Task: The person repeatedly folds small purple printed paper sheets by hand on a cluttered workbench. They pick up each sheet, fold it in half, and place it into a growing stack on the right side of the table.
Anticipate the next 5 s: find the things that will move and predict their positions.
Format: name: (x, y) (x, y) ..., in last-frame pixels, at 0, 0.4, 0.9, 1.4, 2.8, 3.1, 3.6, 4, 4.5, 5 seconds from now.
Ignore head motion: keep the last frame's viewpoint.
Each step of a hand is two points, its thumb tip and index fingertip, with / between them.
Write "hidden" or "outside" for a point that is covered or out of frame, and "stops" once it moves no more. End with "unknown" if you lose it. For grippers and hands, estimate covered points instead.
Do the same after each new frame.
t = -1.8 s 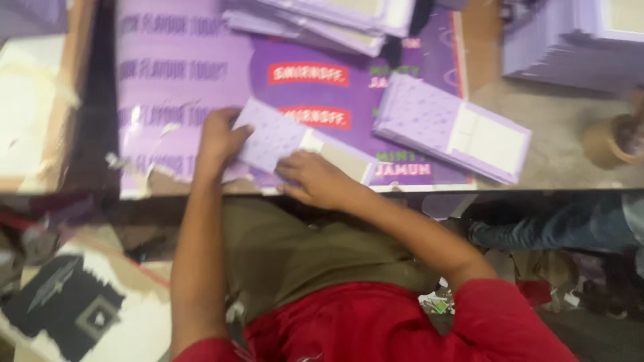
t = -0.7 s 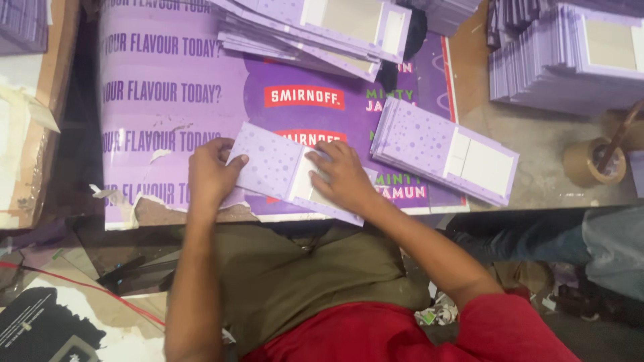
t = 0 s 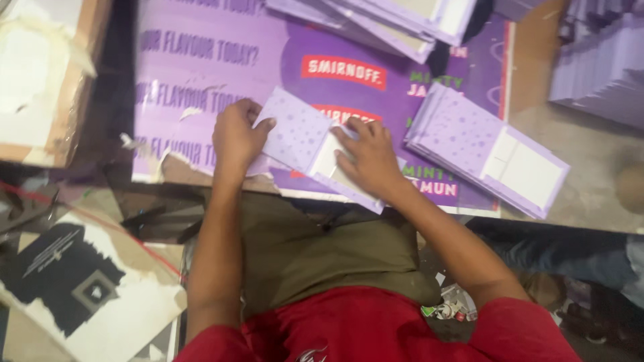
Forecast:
purple dotted card with grey panel: (324, 149) (351, 163) (344, 158) (345, 157) (397, 4) stops
purple dotted card with white panel: (492, 150) (492, 150) (492, 150) (492, 150) (482, 140) (443, 120) (320, 140) (320, 156) (325, 157) (314, 156)
left hand: (269, 123)/(256, 113) (335, 160)/(331, 132) (301, 143)/(303, 141) (308, 157)/(306, 143) (423, 120)/(410, 114) (375, 110)/(372, 99) (260, 119)/(256, 103) (277, 132)/(279, 112) (296, 159)/(291, 145) (271, 143)/(266, 135)
right hand: (337, 157)/(334, 131) (336, 161)/(331, 137) (308, 172)/(300, 143) (311, 171)/(307, 146) (504, 178)/(526, 173) (512, 180)/(528, 175) (309, 185)/(299, 154) (299, 184)/(291, 157) (303, 175)/(299, 160) (303, 182)/(298, 154)

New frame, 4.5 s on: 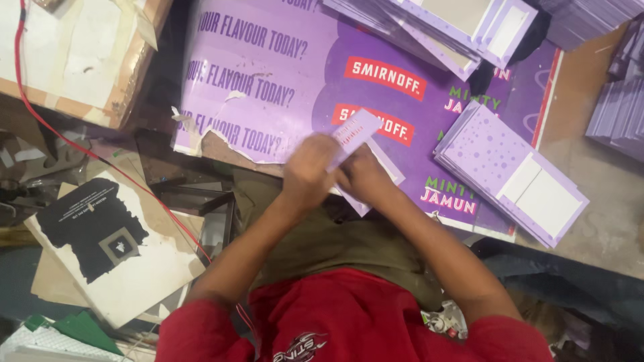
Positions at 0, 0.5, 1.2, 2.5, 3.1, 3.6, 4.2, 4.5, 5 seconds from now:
purple dotted card with white panel: (360, 159) (351, 156) (391, 61) (477, 41) stops
purple dotted card with white panel: (514, 173) (514, 173) (514, 173) (414, 155) (365, 161) (367, 167) (360, 161) (368, 172) (374, 175)
left hand: (330, 155)/(329, 141) (309, 136)/(306, 127) (321, 26)/(316, 42) (367, 124)/(368, 108) (327, 117)/(314, 109) (330, 119)/(325, 107) (325, 118)/(304, 91) (343, 125)/(334, 120) (343, 141)/(337, 133)
right hand: (331, 171)/(330, 156) (330, 178)/(330, 150) (435, 173)/(453, 159) (459, 206)/(514, 179) (336, 176)/(348, 141) (345, 189)/(355, 161) (342, 193)/(352, 165) (344, 194)/(353, 165) (347, 188)/(357, 158)

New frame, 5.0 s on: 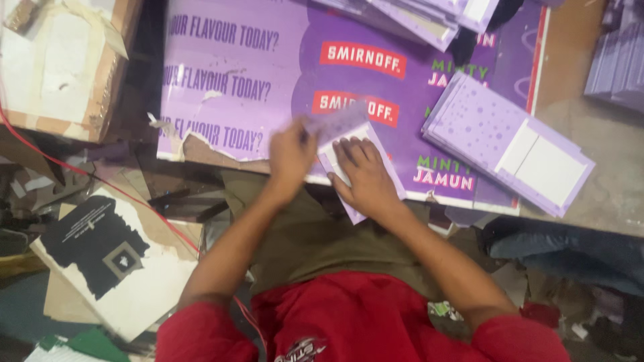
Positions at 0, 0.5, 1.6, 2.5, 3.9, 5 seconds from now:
purple dotted card with white panel: (357, 159) (343, 133) (360, 158) (362, 144) (366, 163) outside
left hand: (321, 127)/(315, 121) (308, 109)/(293, 111) (342, 136)/(336, 121) (329, 137)/(327, 129) (334, 164)/(345, 142) (437, 118)/(429, 109)
right hand: (332, 175)/(337, 143) (330, 168)/(331, 137) (364, 141)/(367, 130) (329, 158)/(334, 150) (377, 132)/(379, 112) (533, 174)/(560, 180)

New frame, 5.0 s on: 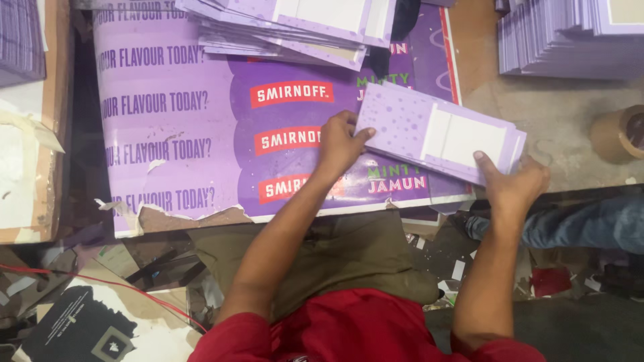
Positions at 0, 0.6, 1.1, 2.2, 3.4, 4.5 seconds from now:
purple dotted card with white panel: (435, 132) (316, 172) (314, 187) (315, 164) (308, 166) (308, 178)
left hand: (372, 130)/(364, 124) (261, 155)/(261, 140) (270, 167)/(261, 150) (265, 160)/(253, 154) (251, 156)/(249, 152) (259, 166)/(251, 157)
right hand: (477, 157)/(504, 155) (367, 185)/(370, 156) (275, 210)/(268, 178) (288, 143)/(284, 131) (277, 177)/(265, 166) (293, 195)/(285, 179)

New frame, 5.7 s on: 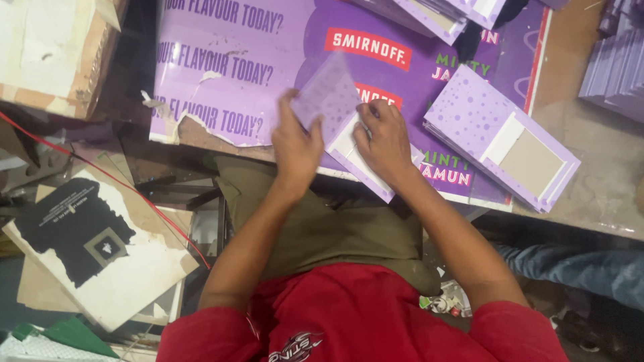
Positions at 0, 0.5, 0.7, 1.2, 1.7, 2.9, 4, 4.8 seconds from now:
purple dotted card with white panel: (352, 131) (334, 126) (337, 128) (338, 123) (328, 123) (333, 117) (369, 137) outside
left hand: (321, 121)/(298, 94) (306, 105)/(277, 89) (306, 107)/(276, 90) (307, 105)/(277, 88) (305, 105)/(276, 89) (305, 107)/(279, 90) (333, 134)/(332, 124) (439, 76)/(416, 48)
right hand: (358, 127)/(360, 107) (340, 147)/(332, 131) (327, 166)/(319, 150) (323, 156)/(320, 144) (323, 159)/(316, 146) (333, 149)/(329, 135) (361, 106)/(362, 95) (527, 182)/(539, 183)

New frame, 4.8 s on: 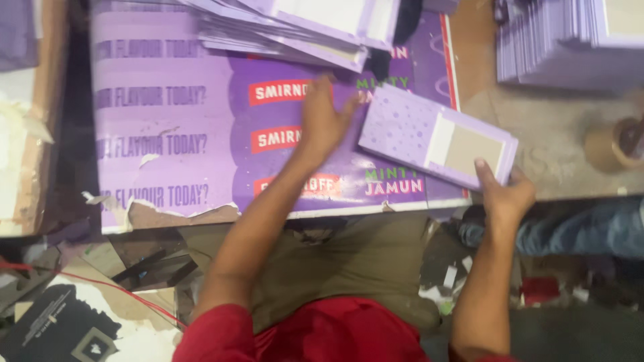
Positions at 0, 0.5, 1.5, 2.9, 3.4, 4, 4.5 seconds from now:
purple dotted card with grey panel: (436, 137) (366, 140) (320, 187) (305, 167) (299, 162) stops
left hand: (358, 94)/(331, 75) (314, 133)/(308, 112) (271, 153)/(264, 149) (272, 157)/(257, 153) (266, 163)/(256, 155) (260, 157)/(247, 145) (262, 155)/(251, 145)
right hand: (479, 162)/(493, 158) (473, 164)/(514, 154) (301, 199)/(303, 179) (321, 156)/(315, 137) (318, 156)/(312, 137) (293, 187)/(276, 173) (283, 193)/(275, 179)

